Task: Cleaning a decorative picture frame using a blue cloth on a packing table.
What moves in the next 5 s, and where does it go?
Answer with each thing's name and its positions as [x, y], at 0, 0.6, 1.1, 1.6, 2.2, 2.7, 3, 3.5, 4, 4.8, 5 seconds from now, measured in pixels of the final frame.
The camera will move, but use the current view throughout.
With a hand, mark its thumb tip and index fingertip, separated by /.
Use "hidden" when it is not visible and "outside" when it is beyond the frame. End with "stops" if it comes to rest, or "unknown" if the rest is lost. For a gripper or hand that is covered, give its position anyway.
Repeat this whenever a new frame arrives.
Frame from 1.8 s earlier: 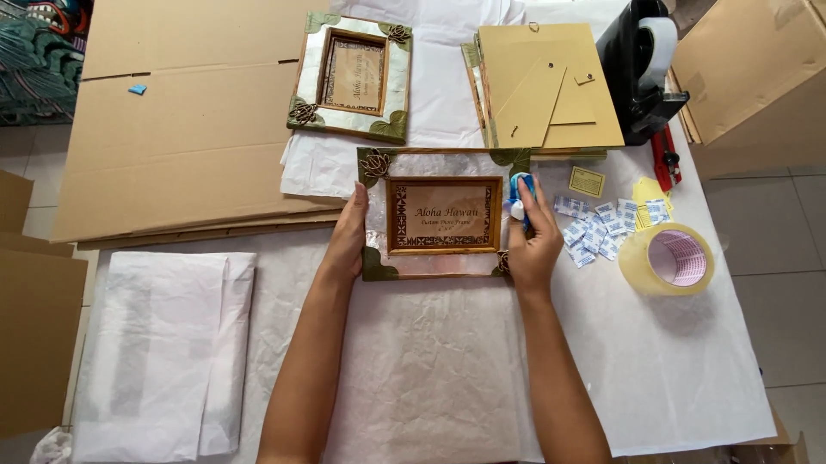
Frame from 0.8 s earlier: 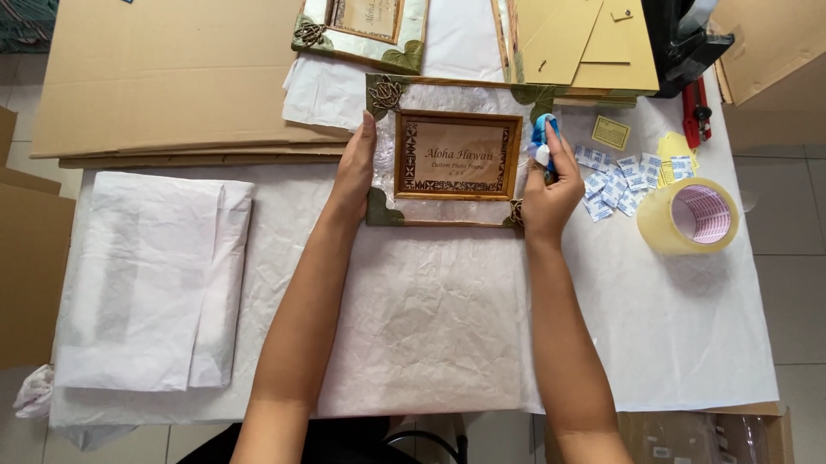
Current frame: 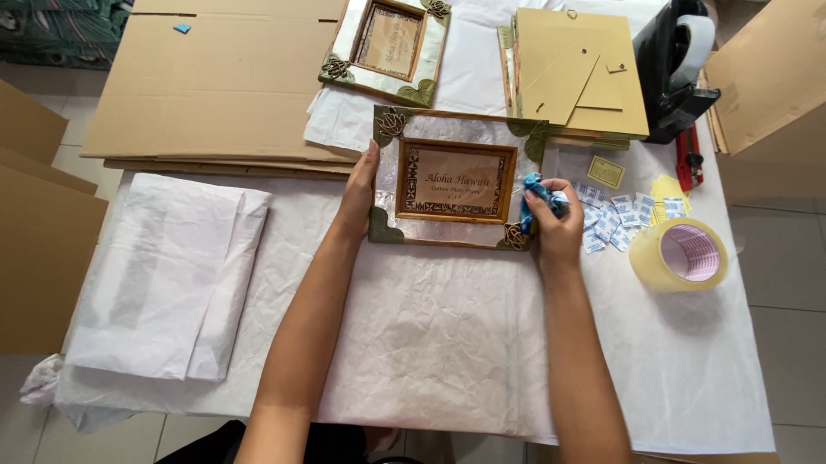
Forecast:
blue patterned cloth: [542, 200] [532, 191] [528, 185] [533, 187] [532, 184] [531, 181] [532, 181] [473, 194] [437, 229] stops
left hand: [372, 149]/[379, 138] [364, 153]/[372, 136] [364, 151]/[374, 141] [364, 166]/[372, 155] [367, 142]/[372, 137] [364, 137]/[371, 123] [364, 141]/[368, 128] [366, 133]/[371, 127] [367, 132]/[371, 126] [362, 144]/[373, 124] [366, 145]/[377, 126]
right hand: [522, 197]/[531, 190] [517, 187]/[531, 188] [516, 182]/[528, 180] [520, 182]/[532, 179] [522, 182]/[534, 179] [520, 185]/[533, 179] [520, 186]/[533, 178] [487, 212]/[471, 182] [439, 233]/[429, 231] [437, 236]/[430, 239] [437, 236]/[430, 239]

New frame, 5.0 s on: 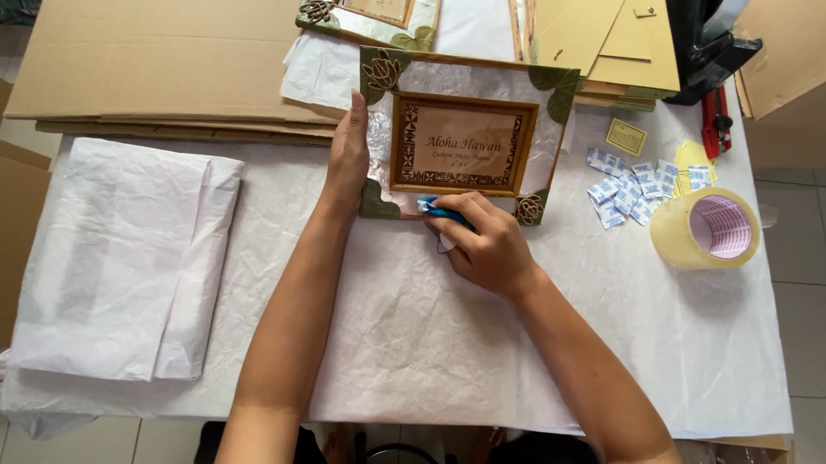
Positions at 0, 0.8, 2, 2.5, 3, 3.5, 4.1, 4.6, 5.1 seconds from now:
blue patterned cloth: [441, 214] [396, 184] [385, 187] [435, 176] [426, 199] [402, 198] [446, 203] [397, 193] [433, 199]
left hand: [354, 114]/[367, 92] [356, 108]/[375, 90] [363, 104]/[385, 92] [364, 106]/[380, 93] [363, 111]/[381, 95] [356, 106]/[383, 89] [346, 102]/[385, 86] [349, 100]/[386, 91] [351, 96]/[386, 81]
right hand: [440, 222]/[432, 225] [392, 223]/[372, 185] [398, 207]/[379, 193] [435, 192]/[425, 177] [436, 199]/[420, 200] [411, 206]/[395, 198] [462, 202]/[449, 208] [399, 208]/[384, 196] [442, 196]/[425, 201]

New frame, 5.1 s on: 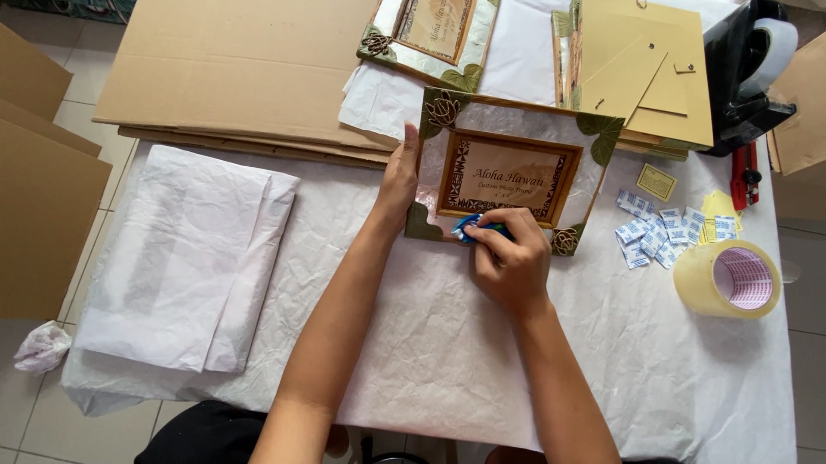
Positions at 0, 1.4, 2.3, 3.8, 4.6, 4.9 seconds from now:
blue patterned cloth: [474, 229] [469, 217] [475, 205] [472, 211] [508, 206] [471, 216]
left hand: [406, 128]/[438, 115] [421, 138]/[431, 124] stops
right hand: [482, 228]/[466, 231] [468, 224]/[453, 211] [473, 220]/[473, 192] [426, 253]/[423, 208] [460, 232]/[492, 181] [410, 264]/[418, 212]

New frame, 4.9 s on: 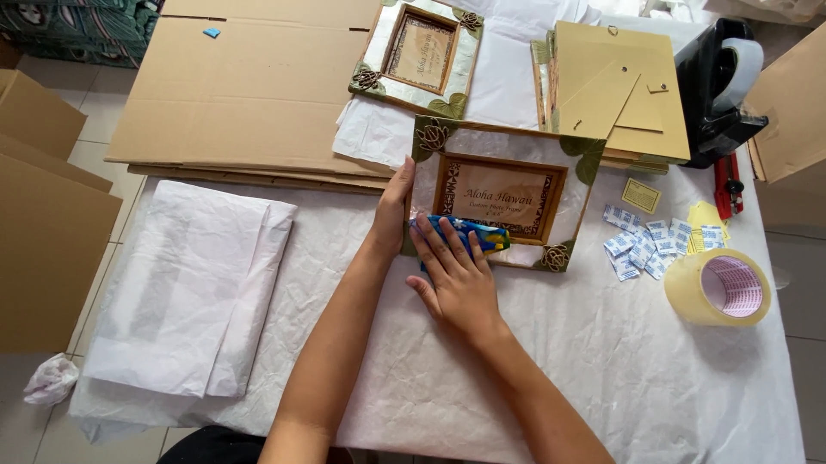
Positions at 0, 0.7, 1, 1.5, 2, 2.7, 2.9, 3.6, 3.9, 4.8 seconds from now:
blue patterned cloth: [461, 233] [495, 235] [490, 229] [484, 230] [459, 231] [442, 204] [456, 205] [417, 167] [421, 175] [416, 205]
right hand: [404, 282]/[410, 231] [430, 255]/[453, 206] [415, 270]/[431, 216] [414, 270]/[418, 223] [399, 289]/[407, 234] [409, 217]/[412, 178] [435, 214]/[425, 192] [404, 217]/[400, 180] [411, 211]/[413, 190] [421, 214]/[408, 200]

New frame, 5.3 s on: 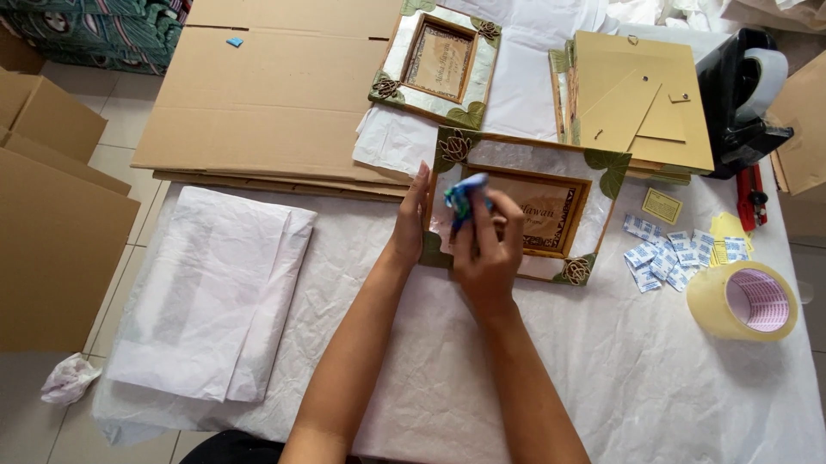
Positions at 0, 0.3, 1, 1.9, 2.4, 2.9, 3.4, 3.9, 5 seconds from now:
blue patterned cloth: [466, 198] [451, 194] [449, 210] [442, 211] [450, 231] [453, 186] [434, 227] [453, 183] [440, 249]
left hand: [439, 153]/[449, 155] [431, 163]/[460, 169] [430, 176]/[449, 175] [429, 171]/[455, 177] [439, 166]/[449, 158] [442, 165]/[456, 151] [416, 169]/[439, 167] [426, 164]/[455, 160] [431, 173]/[456, 172]
right hand: [468, 218]/[470, 190] [430, 226]/[434, 194] [446, 239]/[428, 237] [422, 232]/[428, 200] [446, 240]/[452, 228] [437, 222]/[436, 190] [439, 237]/[430, 248] [443, 226]/[443, 184] [454, 251]/[443, 258]

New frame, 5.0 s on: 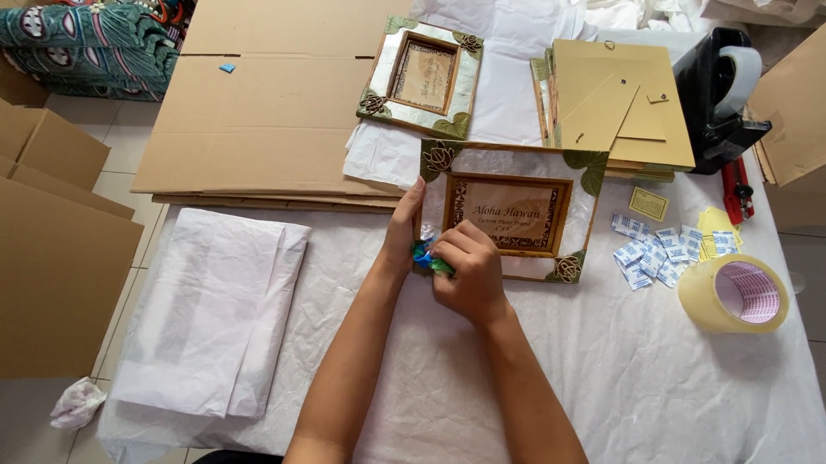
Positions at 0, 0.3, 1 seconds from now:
blue patterned cloth: [430, 255] [436, 190] [436, 234]
left hand: [419, 182]/[444, 180] [415, 173]/[447, 169] [425, 186]/[427, 199]
right hand: [443, 256]/[432, 264] [431, 232]/[432, 190] [576, 201]/[562, 219]

